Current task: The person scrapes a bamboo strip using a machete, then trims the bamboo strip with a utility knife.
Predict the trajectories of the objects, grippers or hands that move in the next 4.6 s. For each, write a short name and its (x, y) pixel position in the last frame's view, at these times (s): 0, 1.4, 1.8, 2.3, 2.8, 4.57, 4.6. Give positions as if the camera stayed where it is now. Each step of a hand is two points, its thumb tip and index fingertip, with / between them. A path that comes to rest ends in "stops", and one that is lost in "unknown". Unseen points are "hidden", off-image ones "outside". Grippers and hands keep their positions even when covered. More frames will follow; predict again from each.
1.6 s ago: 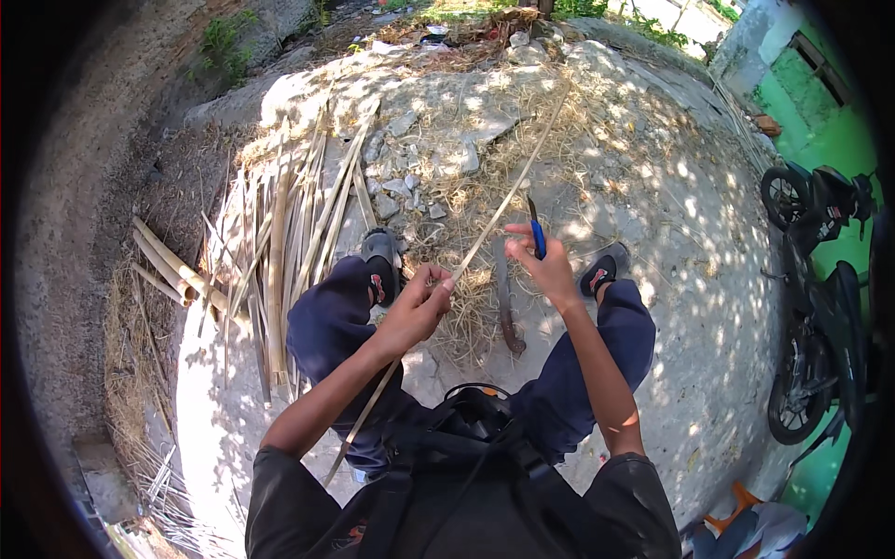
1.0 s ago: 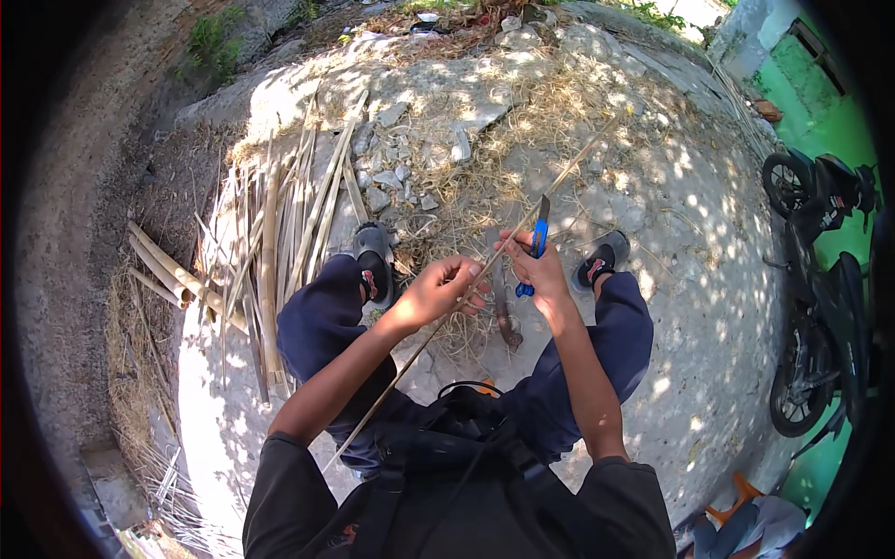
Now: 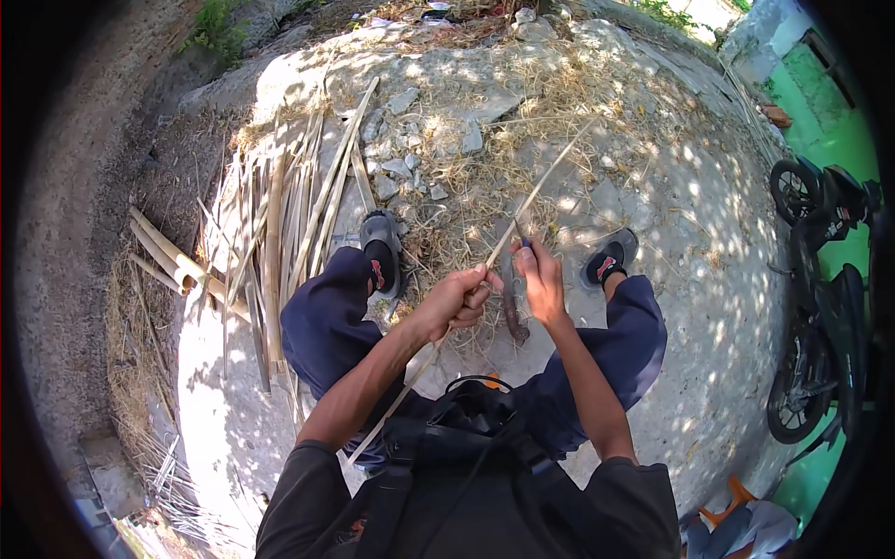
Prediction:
long thin bamboo strip: (484, 271) (473, 267) (471, 271) (465, 277) (458, 302) (464, 276) (473, 273)
blue utility knife: (524, 243) (496, 269) (491, 268) (497, 261) (522, 240) (544, 237) (548, 235)
left hand: (482, 265)/(496, 287) (472, 279)/(465, 280) (466, 283)/(462, 281) (462, 290)/(458, 288) (446, 328)/(441, 325) (461, 278)/(469, 302) (467, 275)/(477, 301)
right hand: (520, 250)/(516, 249) (489, 274)/(495, 269) (484, 272)/(491, 270) (491, 264)/(500, 266) (519, 241)/(526, 244) (527, 229)/(521, 229) (530, 226)/(522, 227)

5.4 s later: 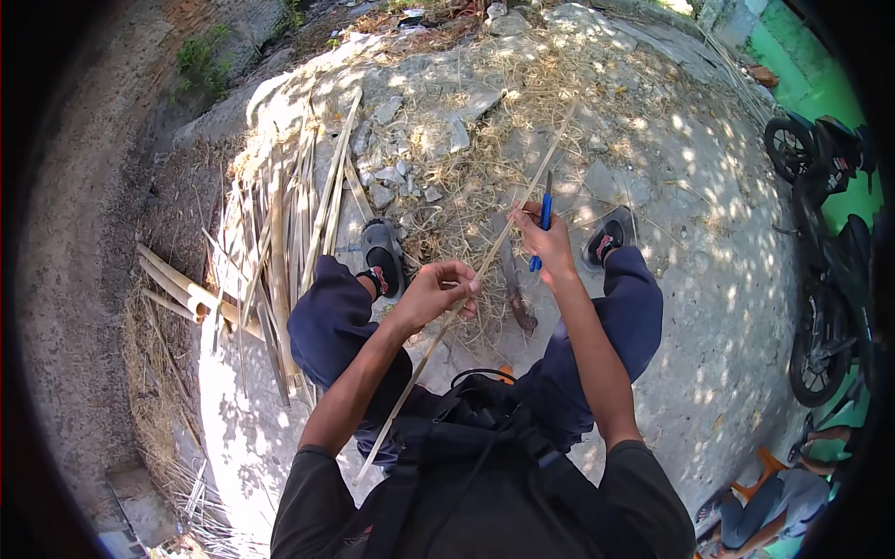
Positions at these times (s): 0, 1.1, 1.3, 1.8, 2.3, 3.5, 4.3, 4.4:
long thin bamboo strip: (475, 281) (461, 269) (462, 270) (460, 279) (446, 306) (461, 266) (458, 293) (452, 302)
blue utility knife: (544, 219) (490, 253) (488, 257) (506, 232) (569, 213) (489, 256) (524, 217) (524, 216)
left hand: (478, 287)/(476, 285) (462, 263)/(465, 287) (464, 264)/(465, 287) (461, 275)/(459, 298) (426, 340)/(423, 365) (467, 260)/(467, 283) (456, 295)/(453, 319) (448, 306)/(446, 330)
right hand: (518, 213)/(516, 209) (488, 260)/(493, 253) (486, 263)/(492, 255) (506, 238)/(514, 239) (567, 192)/(556, 210) (484, 261)/(494, 258) (521, 219)/(526, 224) (520, 216)/(525, 221)

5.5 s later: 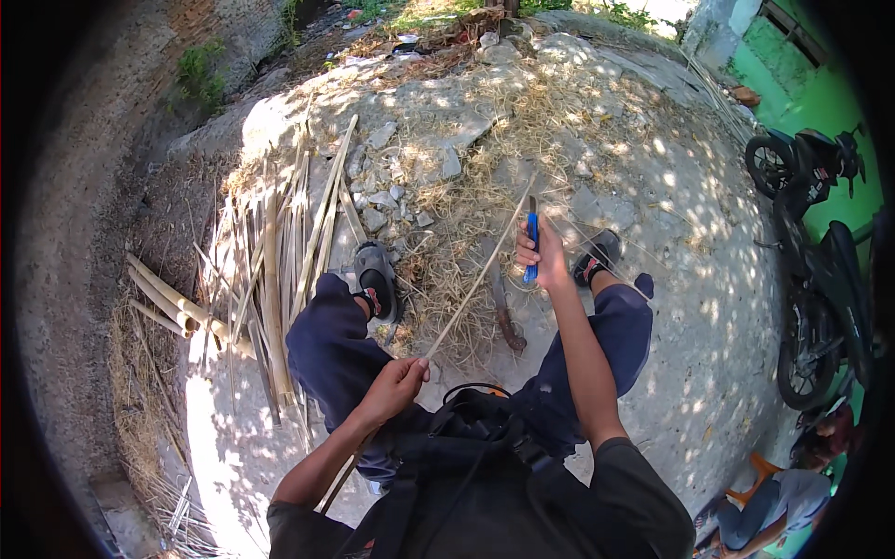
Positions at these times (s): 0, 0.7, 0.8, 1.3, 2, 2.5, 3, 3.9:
long thin bamboo strip: (436, 344) (484, 290) (492, 282) (488, 281) (487, 282) (485, 287) (484, 291) (466, 296)
blue utility knife: (531, 238) (538, 244) (540, 245) (538, 245) (535, 247) (537, 248) (538, 249) (496, 273)
left hand: (425, 360)/(425, 384) (483, 301)/(479, 307) (497, 285)/(486, 276) (496, 267)/(497, 263) (497, 272)/(494, 263) (497, 282)/(495, 271) (491, 287)/(487, 282) (466, 296)/(468, 301)
right hand: (541, 215)/(524, 228) (524, 231)/(518, 230) (524, 233)/(518, 233) (522, 236)/(515, 231) (514, 241)/(510, 234) (512, 243)/(515, 233) (514, 242)/(518, 234) (494, 280)/(502, 271)

